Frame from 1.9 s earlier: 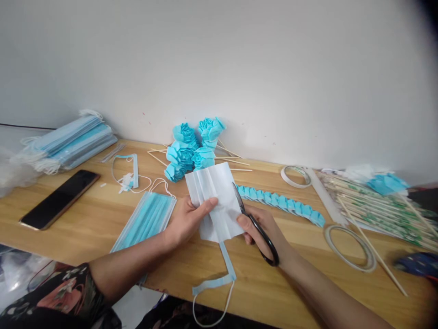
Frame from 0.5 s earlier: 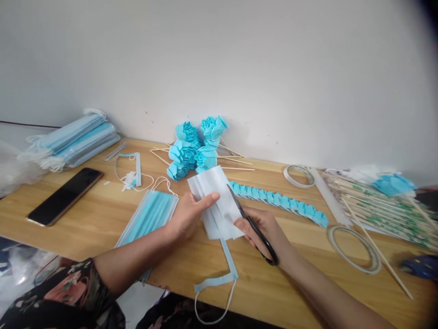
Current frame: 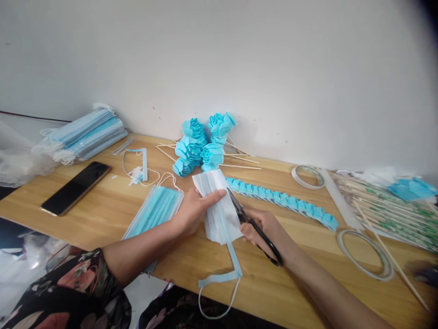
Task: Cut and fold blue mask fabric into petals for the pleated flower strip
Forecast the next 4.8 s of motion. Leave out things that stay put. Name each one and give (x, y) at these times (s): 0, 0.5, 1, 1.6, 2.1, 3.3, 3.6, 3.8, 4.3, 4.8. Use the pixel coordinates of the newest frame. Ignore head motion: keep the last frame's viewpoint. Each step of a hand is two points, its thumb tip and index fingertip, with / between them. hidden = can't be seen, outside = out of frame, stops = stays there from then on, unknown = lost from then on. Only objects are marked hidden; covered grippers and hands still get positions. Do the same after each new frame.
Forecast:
trimmed blue and white mask fabric: (218, 207) (227, 217) (239, 178) (246, 182) (245, 182) (245, 183) (245, 182) (245, 182) (245, 182) (242, 185)
black scissors: (252, 225) (257, 227) (272, 196) (274, 200) (275, 200) (272, 198) (272, 197) (271, 197) (271, 197) (268, 199)
mask edge strip with ear loop: (237, 273) (236, 275) (240, 285) (241, 275) stops
left hand: (226, 190)/(221, 190) (235, 195)/(229, 194) (254, 161)/(246, 161) (260, 168)/(252, 165) (258, 169)/(251, 166) (258, 169)/(251, 167) (258, 169)/(250, 167) (258, 169)/(251, 167) (259, 169)/(251, 168) (256, 164)/(246, 167)
right hand: (238, 224)/(238, 230) (236, 221)/(234, 222) (259, 194)/(251, 198) (265, 193)/(253, 190) (266, 195)/(254, 195) (264, 192)/(256, 197) (263, 192)/(256, 198) (262, 190)/(258, 200) (260, 190)/(255, 199) (261, 198)/(250, 198)

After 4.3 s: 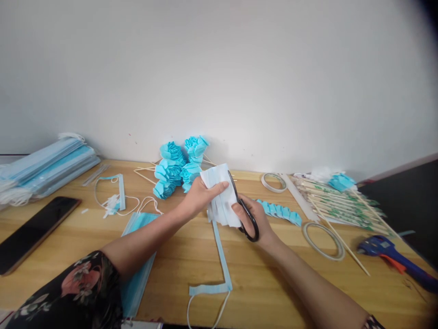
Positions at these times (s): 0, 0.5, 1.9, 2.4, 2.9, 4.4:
trimmed blue and white mask fabric: (221, 196) (219, 200) (219, 208) (219, 208) (219, 210) (222, 206)
black scissors: (243, 207) (241, 209) (241, 210) (241, 209) (241, 210) (245, 217)
right hand: (232, 202)/(232, 210) (233, 209)/(227, 210) (231, 206)/(236, 217) (232, 206)/(233, 214) (231, 205)/(235, 216) (224, 216)/(222, 208)

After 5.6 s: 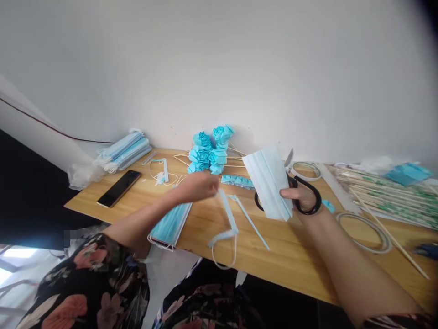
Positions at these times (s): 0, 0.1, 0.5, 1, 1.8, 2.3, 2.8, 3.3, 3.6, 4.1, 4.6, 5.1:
trimmed blue and white mask fabric: (268, 183) (263, 184) (257, 186) (256, 186) (253, 189) (251, 184) (252, 181) (241, 181) (223, 167) (238, 169) (239, 157) (240, 166)
black scissors: (293, 183) (286, 184) (275, 184) (273, 182) (270, 184) (273, 180) (274, 179) (263, 180) (263, 202) (284, 206) stops
mask edge strip with ear loop: (233, 230) (200, 181) (156, 159) (162, 176) stops
whole blue face mask: (171, 222) (171, 222) (171, 222) (171, 222) (188, 203) (188, 200) stops
left hand: (210, 188)/(211, 190) (176, 157)/(180, 158) (142, 141)/(142, 140) (169, 201)/(173, 198) (190, 203)/(196, 197) unknown
right hand: (276, 191)/(267, 188) (273, 192)/(260, 189) (265, 195)/(251, 189) (263, 193)/(251, 189) (259, 194)/(248, 189) (259, 191)/(248, 186) (258, 189)/(248, 185) (248, 188)/(241, 182) (263, 205)/(256, 199) (256, 176)/(250, 174) (261, 148)/(263, 165) (262, 156)/(260, 168)

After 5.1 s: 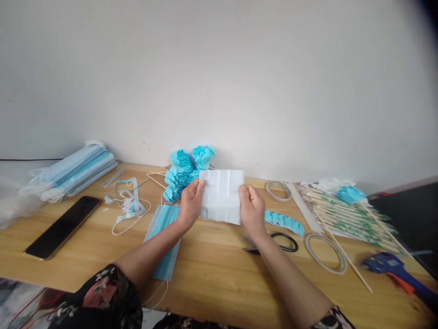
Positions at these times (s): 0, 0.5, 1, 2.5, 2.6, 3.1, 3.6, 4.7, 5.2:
trimmed blue and white mask fabric: (222, 196) (226, 202) (227, 204) (220, 195) (220, 196) (219, 192) (235, 184) (232, 207) (231, 205)
left hand: (203, 181)/(198, 194) (209, 186)/(201, 198) (212, 186)/(212, 191) (202, 182)/(203, 184) (203, 182)/(203, 184) (204, 180)/(206, 179) (224, 203)/(222, 197) (215, 195)/(220, 199) (222, 197)/(220, 189)
right hand: (244, 187)/(242, 198) (246, 186)/(253, 203) (243, 187)/(248, 204) (235, 190)/(240, 204) (236, 190)/(240, 205) (236, 190)/(241, 204) (253, 180)/(255, 197) (250, 203)/(245, 204) (245, 199)/(243, 191)

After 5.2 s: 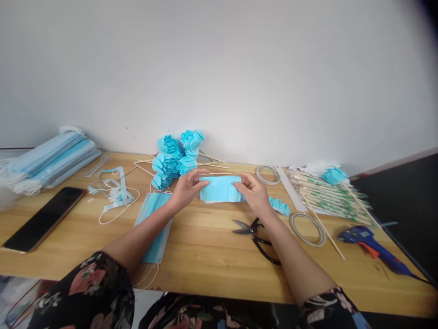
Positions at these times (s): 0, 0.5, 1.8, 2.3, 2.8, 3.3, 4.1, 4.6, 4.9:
trimmed blue and white mask fabric: (220, 189) (221, 188) (220, 197) (219, 207) (219, 203) (222, 204) (234, 202) (231, 206) (228, 211)
left hand: (211, 182)/(210, 174) (209, 182)/(209, 168) (217, 188)/(216, 194) (221, 197)/(214, 203) (220, 195)/(214, 203) (223, 199)/(217, 205) (227, 218)/(216, 219) (226, 213)/(225, 201) (230, 193)/(224, 194)
right hand: (234, 183)/(233, 176) (235, 183)/(233, 171) (222, 193)/(223, 189) (226, 190)/(225, 194) (224, 193)/(222, 186) (229, 188)/(230, 195) (239, 182)/(236, 186) (235, 187)/(230, 189) (231, 187)/(233, 175)

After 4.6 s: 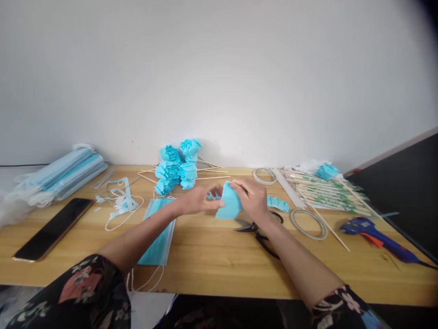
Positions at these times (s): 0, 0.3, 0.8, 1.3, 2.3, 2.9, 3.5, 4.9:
trimmed blue and white mask fabric: (229, 202) (228, 207) (217, 184) (209, 191) (219, 204) (220, 210) (221, 203) (204, 255)
left hand: (225, 208)/(224, 199) (228, 190)/(223, 192) (214, 174)/(210, 179) (201, 179)/(202, 182) (215, 188)/(216, 191) (222, 193)/(222, 187) (213, 211)/(212, 217) unknown
right hand: (232, 184)/(228, 187) (228, 184)/(229, 174) (217, 199)/(216, 184) (209, 209)/(211, 202) (223, 190)/(222, 193) (222, 191)/(222, 193) (231, 183)/(230, 187) (201, 226)/(200, 232)

